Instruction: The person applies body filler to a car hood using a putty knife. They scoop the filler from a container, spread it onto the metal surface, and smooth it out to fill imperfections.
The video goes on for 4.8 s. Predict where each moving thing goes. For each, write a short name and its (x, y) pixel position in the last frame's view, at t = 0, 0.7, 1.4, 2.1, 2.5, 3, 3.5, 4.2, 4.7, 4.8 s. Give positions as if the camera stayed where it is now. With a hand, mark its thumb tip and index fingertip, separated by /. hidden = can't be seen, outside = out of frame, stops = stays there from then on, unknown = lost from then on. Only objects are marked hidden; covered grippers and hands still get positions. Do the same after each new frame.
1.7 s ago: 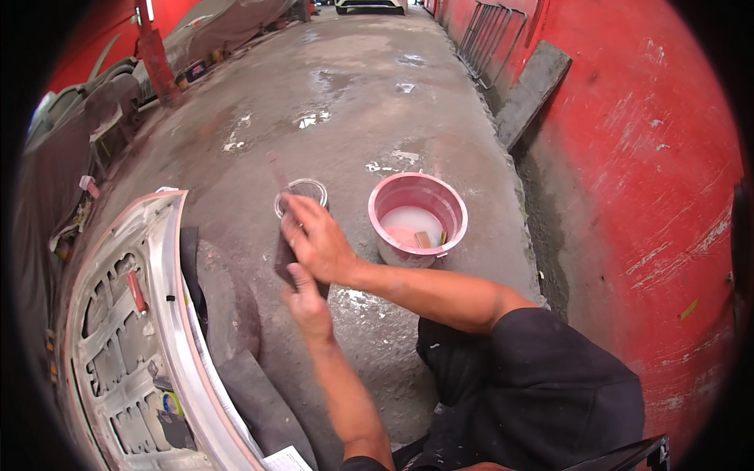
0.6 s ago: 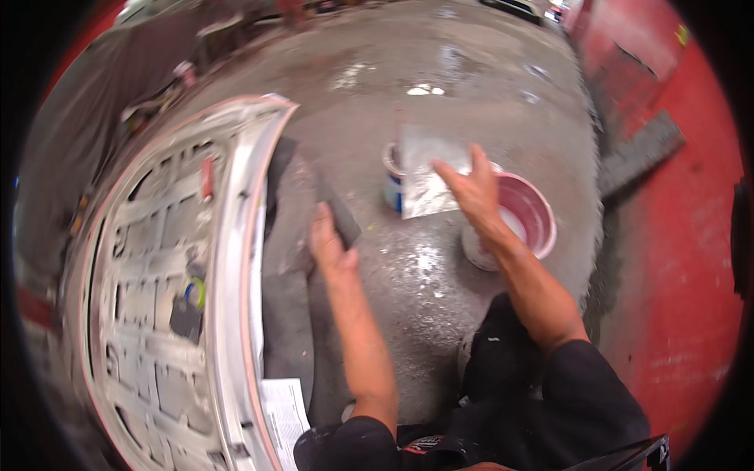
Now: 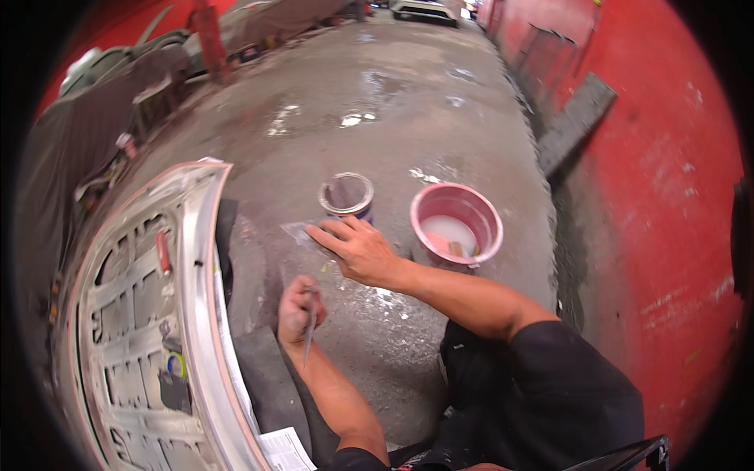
metal putty spreader plate: (310, 327) (296, 243) (280, 286) (279, 287) (278, 271) (208, 297) (273, 270) (279, 289) (305, 259) (310, 262)
metal putty spreader plate: (306, 238) (337, 230) (320, 325) (316, 321) (352, 209) (329, 268) (302, 304) (362, 204) (304, 328) (317, 339)
left hand: (303, 288)/(316, 291) (298, 256)/(293, 244) (296, 311)/(282, 290) (295, 300)/(277, 290) (254, 273)/(265, 263) (189, 303)/(195, 281) (239, 274)/(259, 244) (269, 271)/(276, 246) (278, 262)/(300, 229) (269, 263)/(302, 229)
right hand: (340, 253)/(315, 231) (342, 215)/(327, 218) (321, 322)/(315, 307) (318, 306)/(309, 298) (346, 217)/(348, 197) (362, 293)/(338, 274) (319, 329)/(294, 288) (358, 198)/(355, 190) (338, 346)/(295, 316) (348, 353)/(302, 333)

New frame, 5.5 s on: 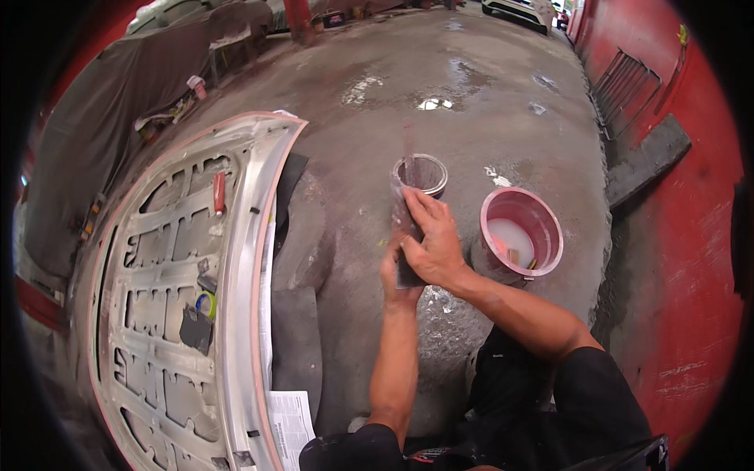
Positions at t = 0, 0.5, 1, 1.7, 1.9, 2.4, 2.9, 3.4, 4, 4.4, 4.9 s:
metal putty spreader plate: (408, 261) (390, 217) (373, 258) (416, 245) (371, 248) (341, 227) (381, 226) (273, 242) (439, 268) (347, 232) (303, 245)
metal putty spreader plate: (404, 212) (364, 250) (376, 226) (414, 200) (372, 218) (422, 256) (419, 200) (419, 236) (440, 185) (461, 173) (323, 165)
left hand: (386, 236)/(407, 211) (345, 242)/(375, 210) (377, 233)/(378, 216) (395, 224)/(401, 209) (352, 228)/(359, 224) (338, 245)/(323, 226) (358, 220)/(364, 211) (254, 247)/(267, 230) (411, 244)/(439, 227) (316, 236)/(344, 207) (278, 250)/(297, 226)
right hand: (399, 239)/(406, 192) (372, 276)/(364, 228) (379, 254)/(376, 220) (406, 207)/(408, 186) (391, 234)/(390, 228) (407, 242)/(400, 230) (428, 191)/(425, 192) (420, 218)/(426, 219) (442, 180)/(448, 170) (473, 159)/(483, 150) (325, 169)/(337, 159)

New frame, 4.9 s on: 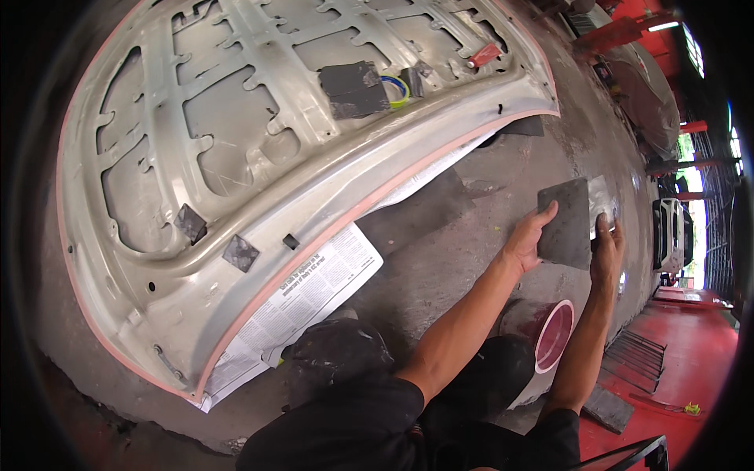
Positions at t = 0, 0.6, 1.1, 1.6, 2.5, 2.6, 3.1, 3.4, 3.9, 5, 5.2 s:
metal putty spreader plate: (564, 224) (541, 229) (502, 219) (501, 226) (515, 224) (513, 221) (524, 225) (520, 220) (523, 228) (549, 228) (550, 229)
metal putty spreader plate: (601, 206) (567, 241) (515, 191) (512, 200) (527, 202) (525, 198) (538, 204) (532, 194) (524, 200) (561, 201) (564, 199)
long metal stirring stick: (582, 234) (582, 234) (582, 234) (581, 249) (576, 242) (574, 240) (573, 254) (596, 267) (608, 275) (596, 267) (593, 265)
left hand: (556, 203)/(570, 209) (538, 208)/(528, 217) (506, 209)/(501, 201) (505, 218)/(498, 209) (518, 215)/(512, 207) (516, 213)/(510, 204) (527, 212)/(522, 208) (523, 205)/(519, 205) (525, 213)/(520, 211) (552, 207)/(551, 209) (553, 207)/(552, 209)
right hand: (606, 216)/(603, 212) (584, 224)/(571, 223) (575, 224)/(577, 227) (573, 244)/(569, 246) (565, 238)/(561, 237) (564, 238)/(559, 239) (574, 248)/(563, 261) (602, 271)/(589, 269) (627, 300)/(619, 292) (598, 288)/(602, 284) (596, 284)/(600, 280)

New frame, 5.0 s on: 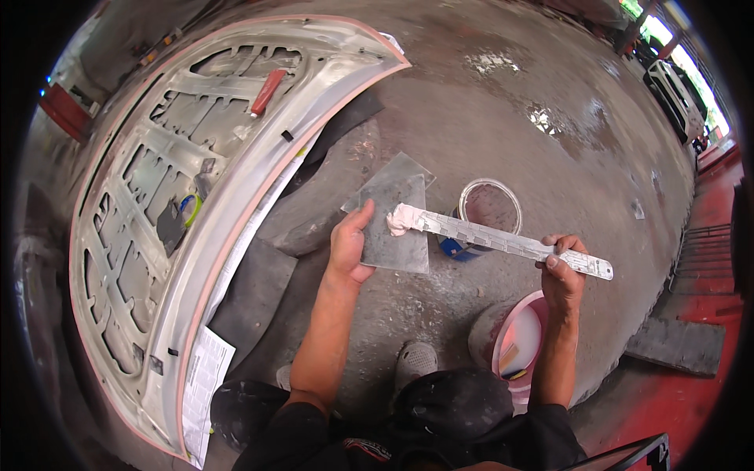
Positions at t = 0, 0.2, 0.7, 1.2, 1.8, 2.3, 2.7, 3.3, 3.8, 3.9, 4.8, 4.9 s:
metal putty spreader plate: (395, 226) (396, 227) (391, 223) (396, 220) (392, 222) (392, 220) (386, 220) (396, 235) (412, 242) (409, 241) (404, 237) (403, 235)
metal putty spreader plate: (391, 179) (393, 172) (363, 186) (373, 179) (369, 182) (369, 181) (373, 182) (377, 202) (408, 186) (405, 186) (398, 181) (390, 179)
long metal stirring stick: (504, 241) (504, 237) (548, 204) (506, 209) (525, 195) (509, 206) (519, 219) (570, 216) (523, 221) (526, 224) (524, 235) (522, 233)
left hand: (370, 201)/(389, 198) (370, 200)/(389, 197) (379, 198)/(394, 199) (374, 196)/(389, 195) (371, 198)/(387, 198) (370, 199)/(386, 199) (366, 201)/(380, 202) (374, 215)/(388, 214) (394, 216)/(402, 216) (392, 216)/(400, 214) (389, 211)/(403, 209) (390, 212)/(401, 208)
right hand: (551, 262)/(561, 249) (549, 254)/(558, 241) (603, 228)/(602, 217) (507, 207)/(509, 201) (514, 193)/(517, 203) (499, 202)/(498, 213) (541, 207)/(539, 227) (621, 220)/(612, 220) (585, 209)/(567, 206) (585, 220)/(566, 214) (565, 240)/(570, 235) (569, 239)/(573, 235)

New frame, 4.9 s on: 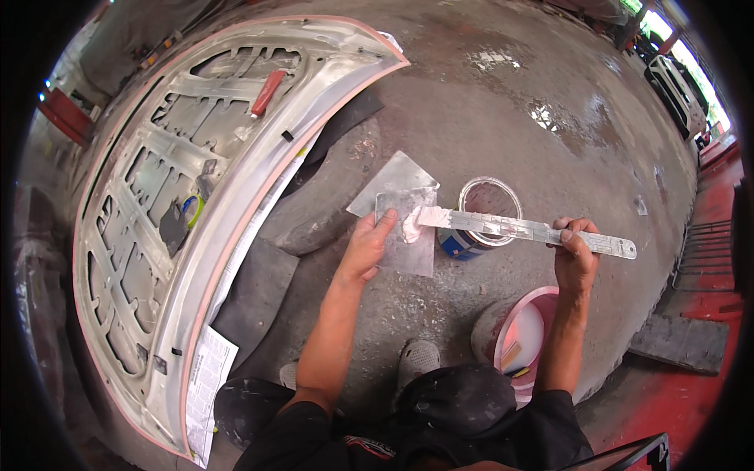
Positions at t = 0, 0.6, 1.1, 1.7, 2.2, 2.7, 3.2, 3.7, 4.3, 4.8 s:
metal putty spreader plate: (405, 233) (420, 232) (367, 225) (192, 296) (176, 309) (146, 331) (167, 272) (174, 266) stops
metal putty spreader plate: (392, 178) (408, 181) (347, 162) (166, 244) (159, 268) (129, 300) (145, 238) (147, 243) (153, 240) (152, 240)
long metal stirring stick: (524, 231) (531, 201) (511, 182) stops
red hardener tube: (267, 93) (267, 93) (267, 93) (267, 93) (267, 93) (278, 100) (231, 123) (208, 240) (210, 240) (210, 231)
left hand: (393, 211)/(404, 206) (403, 212)/(402, 215) (362, 206)/(376, 202) (168, 289)/(183, 275) (164, 309)/(174, 295) (133, 337)/(142, 324) (145, 270)/(160, 261) (157, 259)/(173, 251) (163, 263)/(177, 254) (163, 261)/(176, 257)
right hand: (571, 236)/(575, 232) (541, 182)/(537, 193) (448, 134)/(444, 129) (404, 192)/(406, 194) (254, 137)/(259, 122) (267, 96)/(281, 82) (221, 140)/(226, 130) (200, 245)/(209, 252) (198, 246)/(206, 251) (201, 241)/(205, 243)

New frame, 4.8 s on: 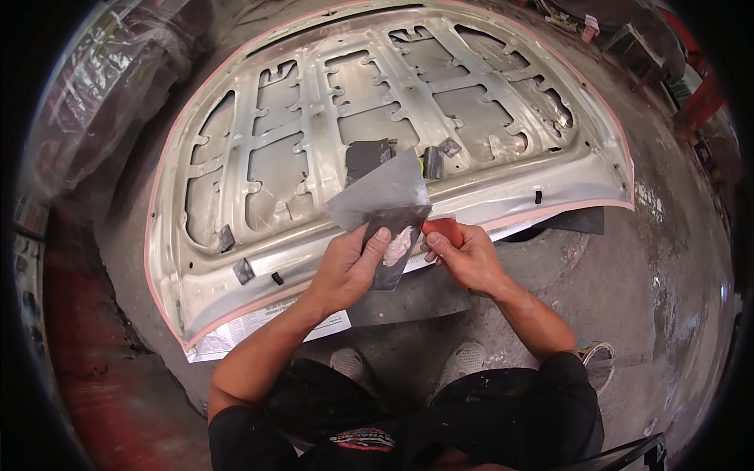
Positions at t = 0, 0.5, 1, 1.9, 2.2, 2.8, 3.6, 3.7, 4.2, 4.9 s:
metal putty spreader plate: (391, 247) (395, 252) (395, 250) (380, 236) (361, 226) (355, 220) (335, 219) (341, 218) (362, 220) (390, 256)
metal putty spreader plate: (379, 191) (386, 195) (389, 196) (368, 183) (359, 170) (351, 166) (327, 173) (334, 172) (359, 171) (417, 177)
red hardener tube: (443, 235) (441, 236) (441, 234) (456, 242) (478, 236) (494, 216) (526, 135) (532, 137) (537, 143) (545, 142)
left hand: (384, 231)/(391, 229) (390, 238)/(396, 232) (390, 242)/(394, 237) (371, 226)/(372, 219) (332, 202)/(354, 200) (326, 201)/(342, 197) (311, 199)/(322, 196) (317, 198)/(327, 195) (334, 198)/(344, 195) (373, 223)/(391, 222)
right hand: (428, 237)/(420, 234) (428, 241)/(420, 232) (425, 238)/(416, 231) (444, 218)/(432, 220) (473, 208)/(456, 208) (507, 185)/(490, 189) (536, 130)/(533, 140) (543, 133)/(539, 141) (558, 138)/(556, 140) (455, 182)/(438, 182)

